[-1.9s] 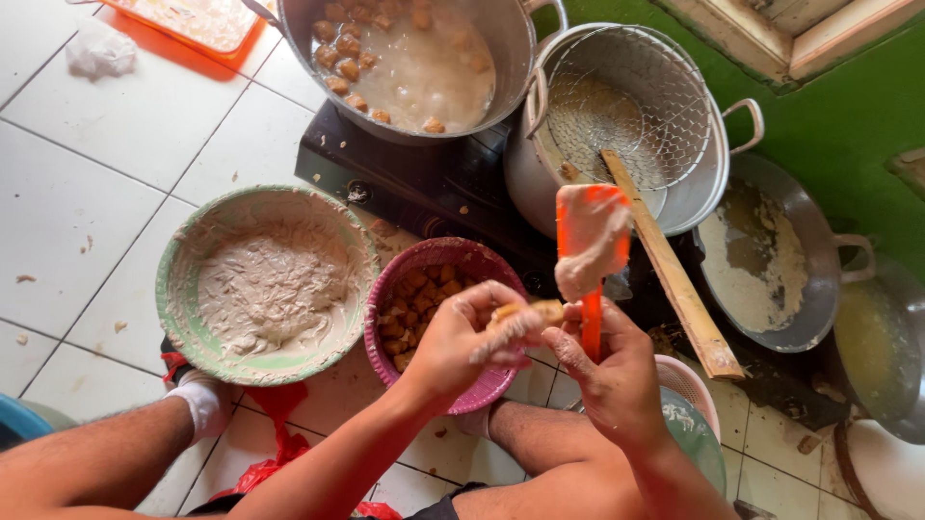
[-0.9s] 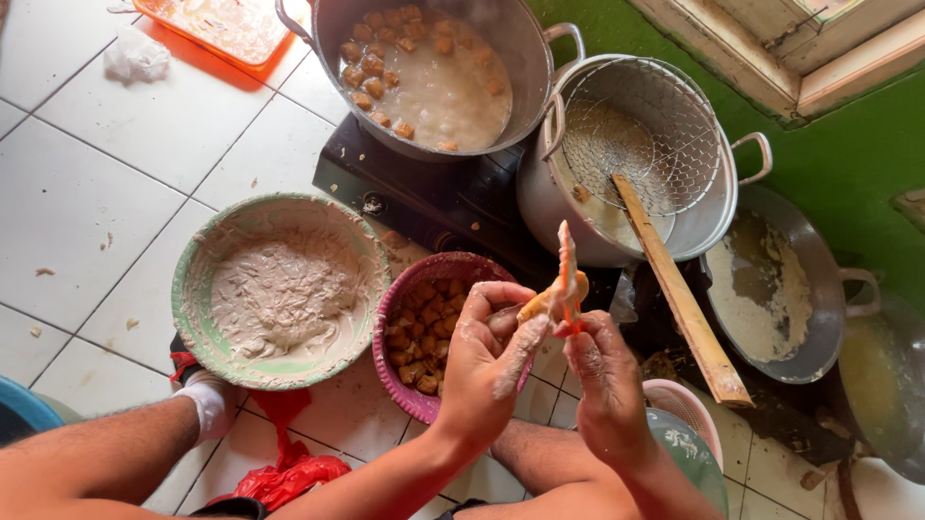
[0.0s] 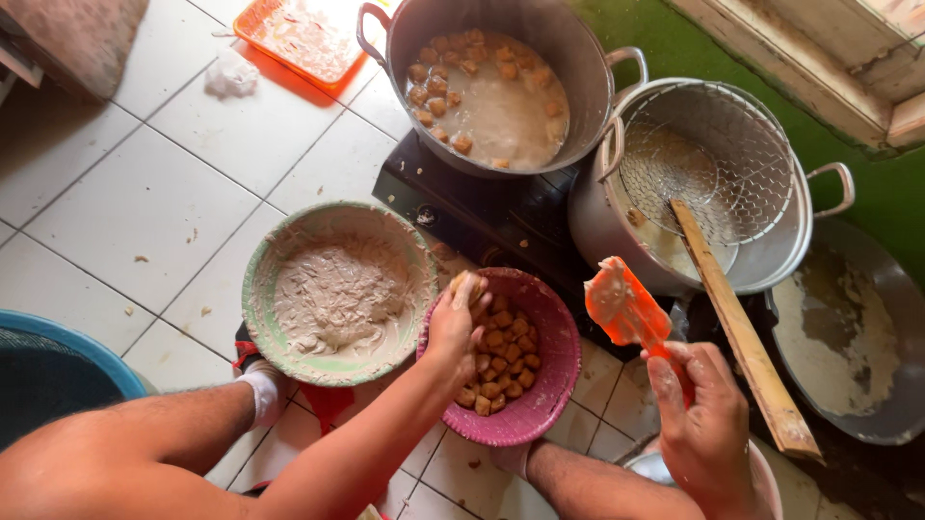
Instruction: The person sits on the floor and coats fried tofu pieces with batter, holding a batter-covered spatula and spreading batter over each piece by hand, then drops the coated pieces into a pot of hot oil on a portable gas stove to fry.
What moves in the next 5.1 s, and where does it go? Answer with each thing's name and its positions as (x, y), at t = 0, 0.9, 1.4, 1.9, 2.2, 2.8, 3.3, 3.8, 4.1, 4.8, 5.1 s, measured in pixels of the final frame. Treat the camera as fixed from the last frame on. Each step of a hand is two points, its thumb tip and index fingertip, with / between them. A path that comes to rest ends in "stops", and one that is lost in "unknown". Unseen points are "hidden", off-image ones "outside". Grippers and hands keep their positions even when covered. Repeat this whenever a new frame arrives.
orange spatula: (636, 321) (689, 318) (429, 357) (348, 371) (351, 325) (585, 297) (627, 292) (630, 309) (632, 300) (648, 306) (665, 308)
fried tofu piece: hidden hidden hidden hidden hidden (572, 350) (599, 334) (570, 266) (611, 303) (500, 260) (467, 208)
left hand: (467, 270)/(476, 271) (469, 397)/(463, 391) (483, 413)/(494, 395) (490, 413)/(488, 393) (500, 408)/(496, 396) (566, 332)/(568, 343) (590, 333)/(593, 326) (569, 269)/(572, 269) (601, 311)/(609, 282) (506, 281)/(512, 271) (470, 207)/(479, 222)
right hand: (656, 364)/(656, 354) (707, 370)/(652, 378) (464, 364)/(459, 360) (371, 373)/(363, 369) (382, 343)/(379, 347) (572, 364)/(573, 336) (608, 343)/(602, 337) (652, 348)/(603, 350) (645, 340)/(635, 334) (669, 347)/(669, 332) (677, 346)/(651, 339)

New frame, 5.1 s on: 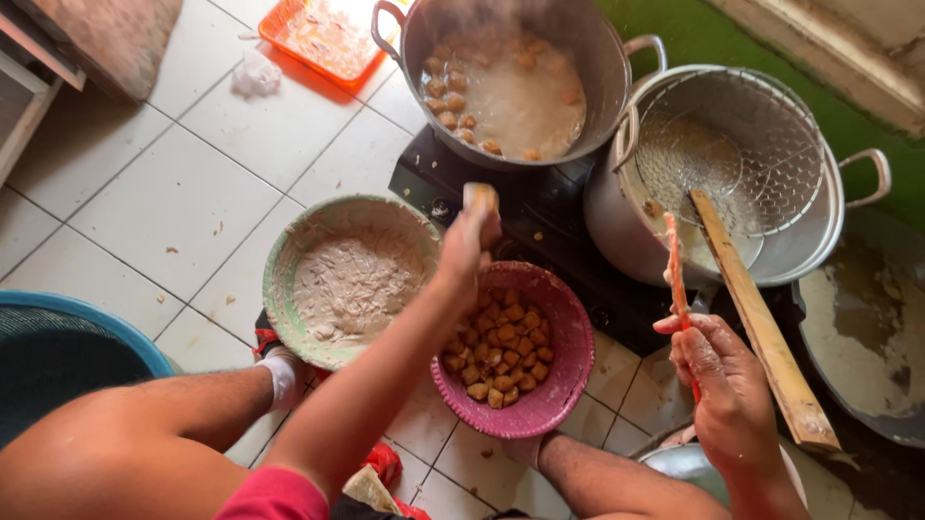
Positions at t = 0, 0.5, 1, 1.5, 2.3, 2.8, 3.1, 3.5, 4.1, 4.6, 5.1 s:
orange spatula: (678, 296) (703, 290) (638, 281) (381, 323) (451, 283) (628, 274) (616, 292) (598, 296) (599, 291) (611, 296) (599, 288)
fried tofu piece: hidden hidden hidden hidden hidden (578, 320) (574, 350) (527, 298) (552, 297) (492, 258) (490, 259)
left hand: (482, 198)/(492, 213) (497, 386)/(493, 351) (509, 395)/(503, 397) (504, 406)/(505, 394) (520, 353)/(517, 342) (576, 321)/(575, 312) (555, 330)/(564, 332) (524, 298)/(522, 302) (534, 329)/(546, 279) (505, 274)/(496, 234) (494, 283)/(496, 259)
right hand: (689, 335)/(663, 329) (729, 341)/(667, 349) (650, 328)/(618, 329) (415, 335)/(414, 330) (457, 325)/(459, 306) (589, 342)/(602, 325) (614, 345)/(595, 339) (592, 343)/(574, 346) (618, 326)/(620, 308) (633, 330)/(633, 314) (624, 328)/(601, 328)

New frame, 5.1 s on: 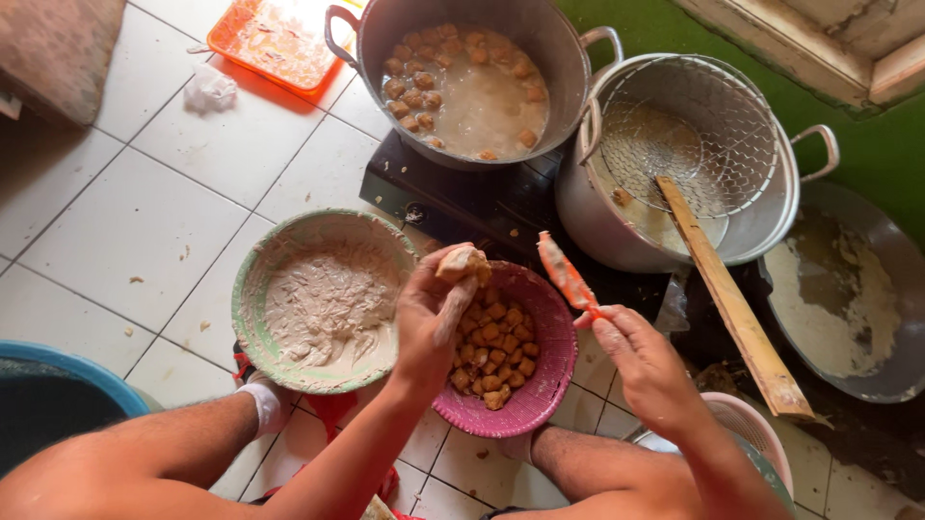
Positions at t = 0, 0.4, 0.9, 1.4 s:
orange spatula: (572, 285) (588, 297) (607, 304) (591, 282)
fried tofu piece: (462, 264) (437, 128) hidden hidden
left hand: (468, 288)/(469, 263) (432, 151)/(402, 144) (491, 397)/(482, 355) (510, 387)/(508, 357)
right hand: (599, 322)/(578, 324) (613, 340)/(588, 346) (626, 340)/(588, 352) (604, 326)/(567, 332)

